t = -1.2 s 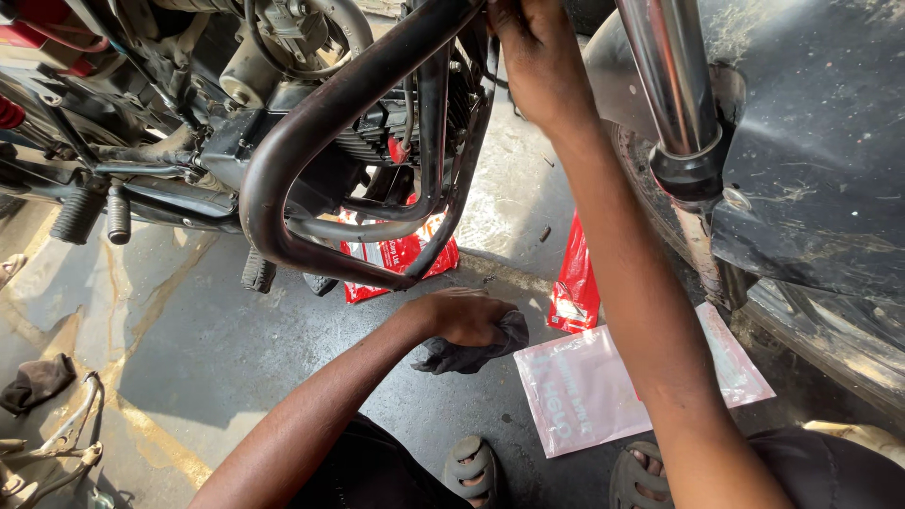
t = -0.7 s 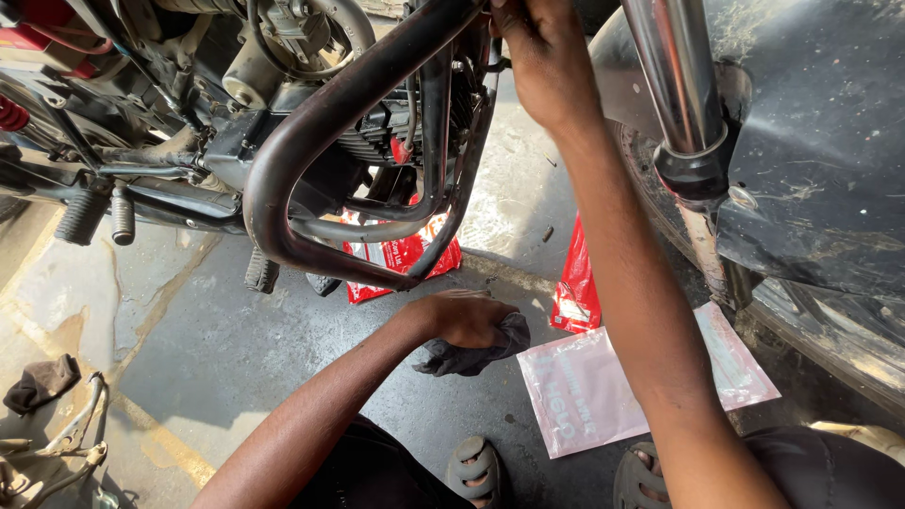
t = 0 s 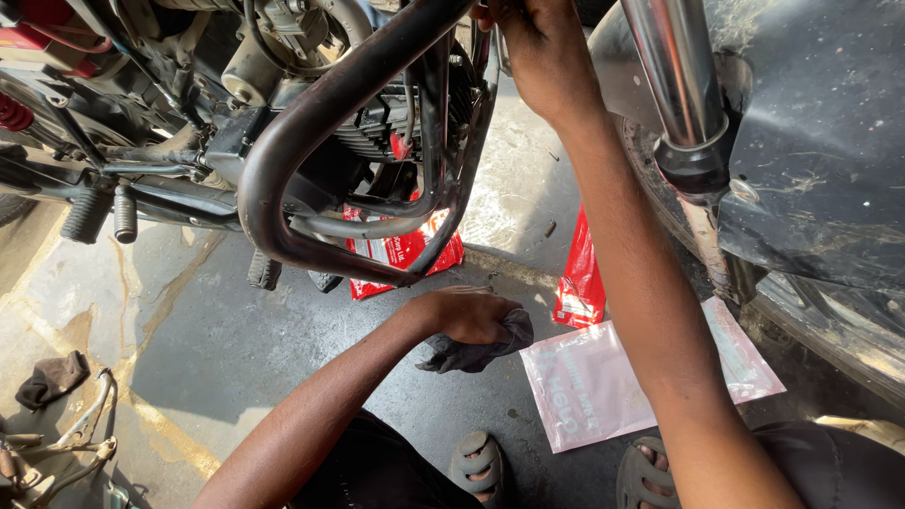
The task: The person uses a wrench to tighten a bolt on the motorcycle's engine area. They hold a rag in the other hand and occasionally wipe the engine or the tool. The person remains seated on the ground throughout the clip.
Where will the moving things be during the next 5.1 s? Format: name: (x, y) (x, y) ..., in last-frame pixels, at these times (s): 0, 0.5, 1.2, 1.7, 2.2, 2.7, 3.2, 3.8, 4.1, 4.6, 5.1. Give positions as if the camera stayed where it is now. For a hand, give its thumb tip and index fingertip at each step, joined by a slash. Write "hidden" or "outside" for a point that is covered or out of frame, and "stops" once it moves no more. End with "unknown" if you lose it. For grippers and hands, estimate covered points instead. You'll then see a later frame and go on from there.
metal ring wrench: (502, 49) (503, 74) (508, 85) (491, 103) (480, 163) outside outside (476, 18) (486, 41) (498, 70) (509, 95)
dark grey rag: (481, 349) (481, 346) (483, 347) (487, 348) (487, 345) (480, 348) (472, 351) (477, 355) (491, 351) (488, 358) (502, 352)
left hand: (508, 336)/(513, 319) (508, 334)/(515, 315) (513, 338)/(516, 319) (519, 338)/(520, 315) (514, 339)/(523, 317) (507, 339)/(516, 320) (499, 339)/(512, 317) (506, 347)/(518, 328) (516, 341)/(530, 317) (517, 349)/(527, 330) (536, 348)/(540, 333)
right hand: outside/(468, 1) outside/(481, 24) outside/(490, 29) outside/(465, 2) (510, 10)/(491, 65) (497, 15)/outside (479, 6)/outside (477, 11)/outside (519, 8)/(495, 21) unknown

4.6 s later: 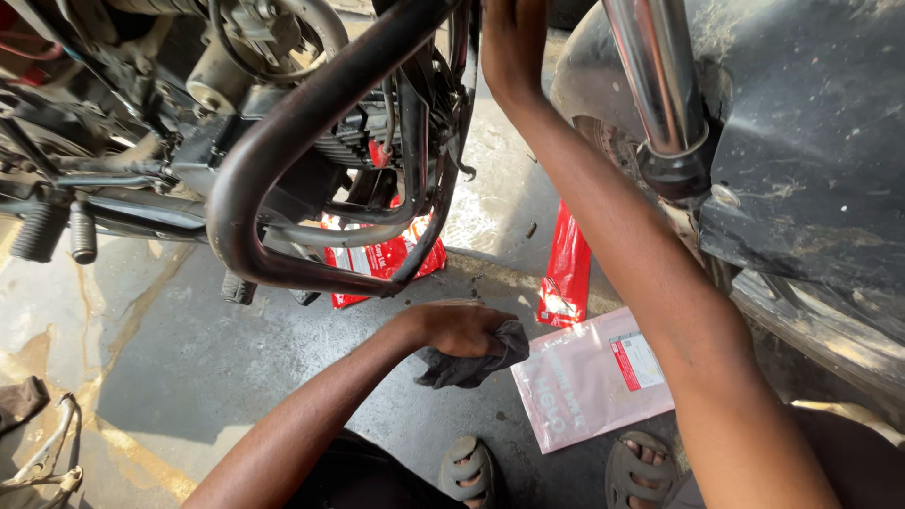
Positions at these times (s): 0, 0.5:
metal ring wrench: (475, 74) (486, 99)
left hand: (503, 353)/(512, 333) (522, 351)/(524, 336)

